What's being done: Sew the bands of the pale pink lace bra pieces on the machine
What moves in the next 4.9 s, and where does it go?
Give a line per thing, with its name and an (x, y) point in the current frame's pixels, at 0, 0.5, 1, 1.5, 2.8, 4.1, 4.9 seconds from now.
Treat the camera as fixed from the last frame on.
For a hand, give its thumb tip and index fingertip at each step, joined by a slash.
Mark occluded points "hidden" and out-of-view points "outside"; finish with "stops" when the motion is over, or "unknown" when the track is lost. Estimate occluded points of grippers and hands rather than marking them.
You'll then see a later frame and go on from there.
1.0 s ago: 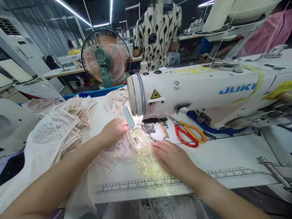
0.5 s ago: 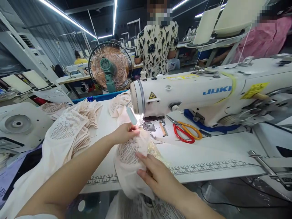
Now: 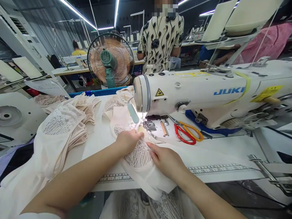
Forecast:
pale pink lace bra piece: (137, 153) (136, 151) (137, 151) (139, 150) (139, 143) (136, 129) (135, 126)
left hand: (133, 141)/(141, 135) (141, 134)/(137, 136) (134, 139)/(141, 136) (140, 135)/(143, 132) (134, 154)/(132, 132) (128, 132)/(130, 129) (138, 144)/(135, 133)
right hand: (153, 151)/(147, 143) (152, 151)/(147, 146) (153, 150)/(147, 145) (154, 146)/(148, 140) (164, 156)/(156, 154) (151, 140)/(146, 131) (150, 141)/(147, 133)

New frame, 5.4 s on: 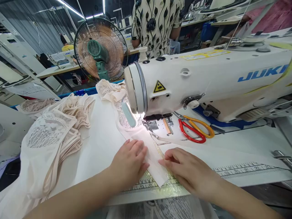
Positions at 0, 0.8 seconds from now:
pale pink lace bra piece: (131, 125) (126, 120)
left hand: (148, 165)/(147, 150) (154, 164)/(154, 156)
right hand: (173, 167)/(161, 166) (166, 156)/(158, 158)

